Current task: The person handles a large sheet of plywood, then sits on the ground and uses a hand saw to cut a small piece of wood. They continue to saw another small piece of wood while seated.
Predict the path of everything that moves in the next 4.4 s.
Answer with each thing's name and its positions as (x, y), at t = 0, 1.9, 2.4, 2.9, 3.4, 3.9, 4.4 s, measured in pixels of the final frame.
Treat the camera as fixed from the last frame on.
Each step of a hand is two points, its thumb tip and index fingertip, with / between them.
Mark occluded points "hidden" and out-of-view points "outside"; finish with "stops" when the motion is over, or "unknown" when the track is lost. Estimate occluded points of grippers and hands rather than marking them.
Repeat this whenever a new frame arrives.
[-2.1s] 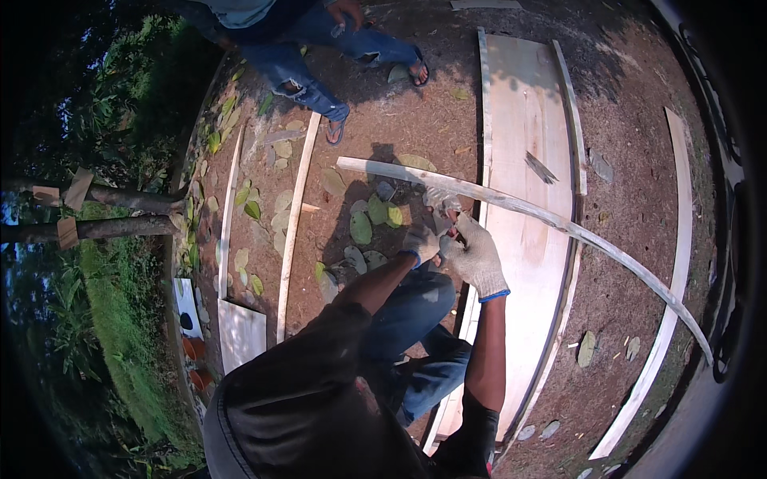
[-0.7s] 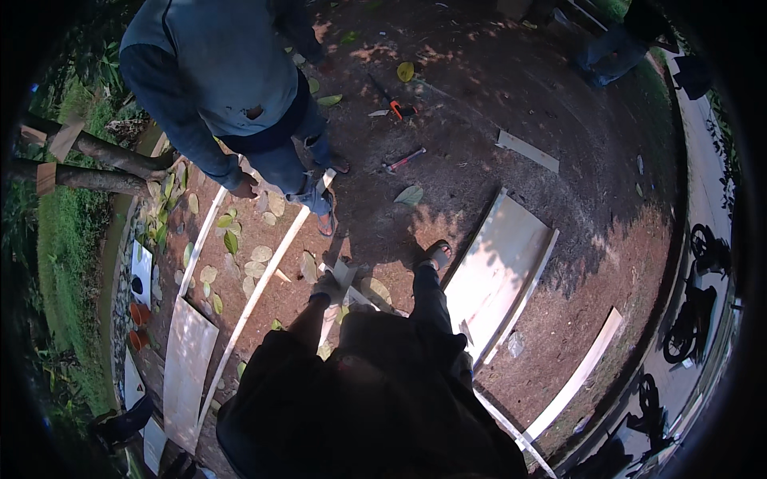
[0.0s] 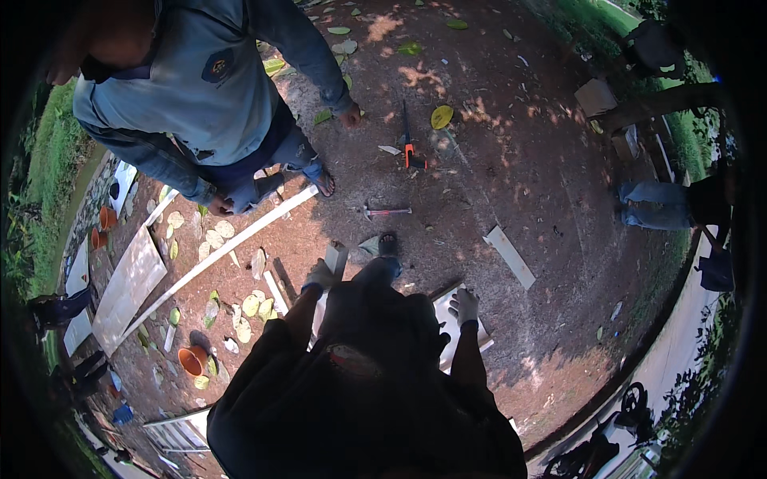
short wooden block: (328, 283) (426, 322) (288, 290) (252, 299) (186, 298) (186, 279) (201, 271)
hand saw with orange handle: (407, 141) (333, 175) (357, 162) (247, 176) (159, 211) (149, 229) (154, 253)
left hand: (340, 273)/(321, 261) (409, 316)/(411, 334) (287, 285)/(293, 302) (259, 294)/(260, 307) (189, 299)/(191, 308) (181, 272)/(182, 273) (194, 262)/(193, 265)
right hand: (461, 288)/(460, 288) (359, 174)/(358, 170) (364, 165)/(370, 162) (256, 168)/(262, 167) (168, 205)/(175, 201) (157, 222)/(162, 220) (165, 245)/(165, 245)

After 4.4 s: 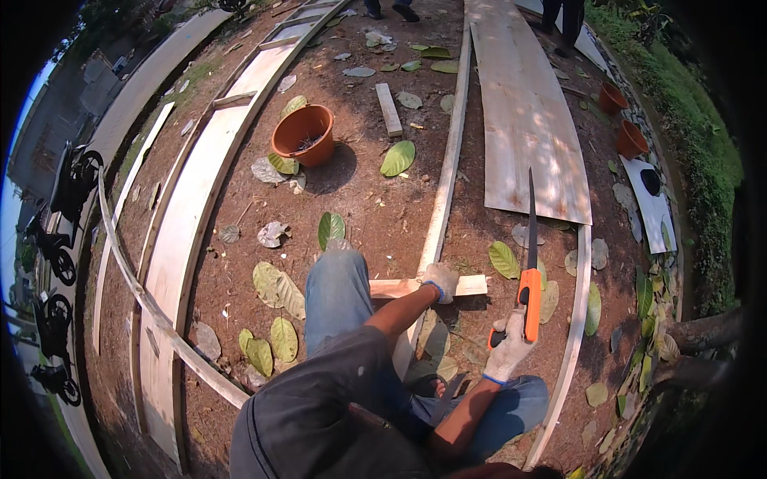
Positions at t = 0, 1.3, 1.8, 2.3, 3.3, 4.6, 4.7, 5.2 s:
short wooden block: (424, 287) (423, 257) stops
hand saw with orange handle: (531, 271) (525, 294) (519, 337) (500, 324) (498, 332) (493, 340) (491, 341) (488, 327)
left hand: (448, 292)/(448, 277) (434, 264)/(432, 259) (445, 259)/(440, 258) (442, 258)/(438, 256) (434, 270)/(434, 264) (461, 278)/(459, 272) stops
right hand: (514, 316)/(515, 314) (505, 339)/(504, 338) (499, 380)/(493, 386) (485, 368)/(485, 369) (482, 373)/(481, 378) (469, 377)/(471, 382) (466, 380)/(470, 384) (470, 361)/(471, 367)

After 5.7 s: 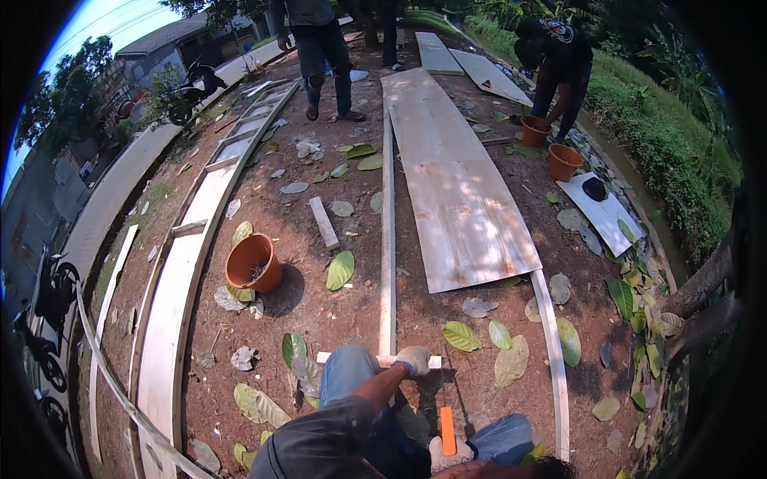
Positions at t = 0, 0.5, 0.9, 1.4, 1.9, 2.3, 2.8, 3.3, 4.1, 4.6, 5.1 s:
short wooden block: (380, 360) (381, 359) (386, 360) (381, 362) (384, 361) (384, 360) (389, 356) (386, 355) (400, 363) (389, 360) (387, 371)
hand saw with orange handle: (446, 408) (441, 403) (446, 390) (449, 436) (445, 405) (442, 441) (444, 396) (431, 420) (450, 416) (444, 406) (443, 430)
left hand: (423, 368)/(423, 365) (421, 366)/(420, 361) (421, 366)/(420, 362) (420, 366)/(419, 363) (420, 368)/(420, 364) (417, 366)/(417, 362) (416, 363)/(415, 358) (410, 362)/(410, 357) (411, 363)/(408, 357) (420, 350)/(415, 349) (427, 352)/(418, 360)
right hand: (437, 437)/(440, 441) (430, 433)/(436, 439) (432, 430)/(437, 436) (433, 458)/(438, 460) (434, 450)/(438, 449) (426, 463)/(434, 462) (433, 439)/(437, 442) (418, 453)/(426, 455) (431, 447)/(437, 452) (434, 439)/(438, 444) (427, 464)/(433, 466)

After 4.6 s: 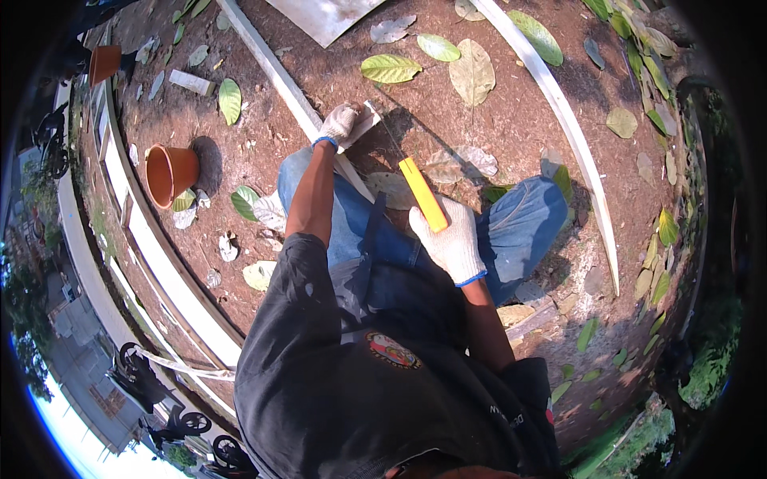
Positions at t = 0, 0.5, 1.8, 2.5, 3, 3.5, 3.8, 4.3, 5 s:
short wooden block: (338, 139) (341, 152) (342, 145) (338, 141) (336, 140) (328, 139) stops
hand saw with orange handle: (405, 160) (422, 192) (448, 211) (453, 167) (463, 175) (465, 178) (439, 172) (426, 176) (416, 166)
left hand: (361, 109)/(359, 110) (369, 106)/(368, 120) (371, 106)/(369, 118) (369, 126)/(353, 108) (359, 126)/(360, 111) (362, 119)/(359, 107) (364, 136)/(357, 114) (371, 137)/(362, 115) (367, 124)/(359, 109)
right hand: (415, 209)/(426, 213) (422, 249)/(432, 247) (450, 268)/(457, 263) (455, 230)/(459, 231) (464, 236)/(468, 237) (465, 242)/(469, 238) (445, 233)/(450, 233) (431, 230)/(437, 226) (425, 224)/(431, 227)

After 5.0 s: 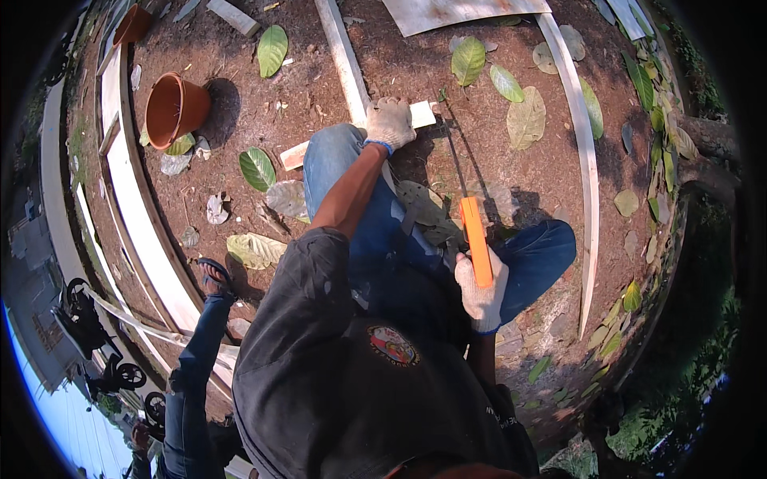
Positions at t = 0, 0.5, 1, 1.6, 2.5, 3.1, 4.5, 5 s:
hand saw with orange handle: (467, 199) (465, 210) (459, 200) (468, 229) (467, 207) (466, 211) (445, 205) (452, 243)
left hand: (407, 127)/(403, 109) (405, 126)/(401, 116) (409, 133)/(403, 122) (407, 132)/(402, 124) (409, 127)/(404, 120) (410, 136)/(406, 124) (402, 131)/(392, 116) (398, 131)/(390, 117)
right hand: (462, 257)/(466, 261) (461, 269)/(465, 269) (453, 261)/(459, 261) (456, 281)/(466, 284) (459, 257)/(464, 254) (448, 266)/(455, 265) (427, 257)/(444, 250) (428, 296)/(445, 289)

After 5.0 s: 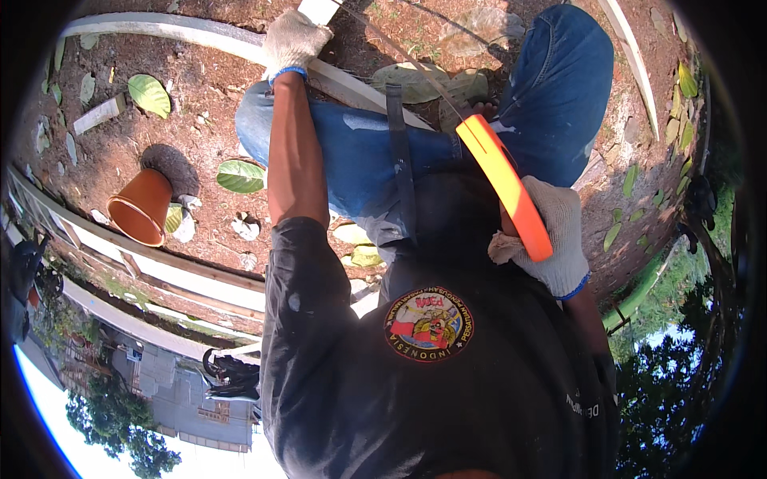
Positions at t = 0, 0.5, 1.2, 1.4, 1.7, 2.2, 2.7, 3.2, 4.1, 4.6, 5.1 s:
short wooden block: (288, 57) (282, 65) (290, 68) (287, 59) (285, 59) (293, 55) (284, 58) (267, 55) (286, 71) stops
hand saw with orange handle: (469, 122) (426, 87) (427, 78) (474, 105) (468, 99) (415, 61) (383, 61) (461, 105) (458, 97) (438, 91) (434, 70)
left hand: (326, 33)/(307, 28) (320, 32)/(300, 27) (331, 34)/(316, 30) (326, 24)/(313, 23) (325, 24)/(309, 20) (332, 25)/(312, 18) (326, 31)/(308, 27) (302, 27)/(276, 21) (335, 41)/(306, 30) (339, 34)/(305, 26) (336, 27)/(307, 16)
right hand: (476, 205)/(491, 184) (465, 178)/(479, 154) (468, 171)/(475, 155) (494, 208)/(518, 194) (487, 197)/(503, 181) (455, 153)/(471, 136) (418, 145)/(435, 126) (485, 222)/(504, 205) (487, 175)/(501, 169) (469, 160)/(480, 155) (468, 135)/(472, 127)

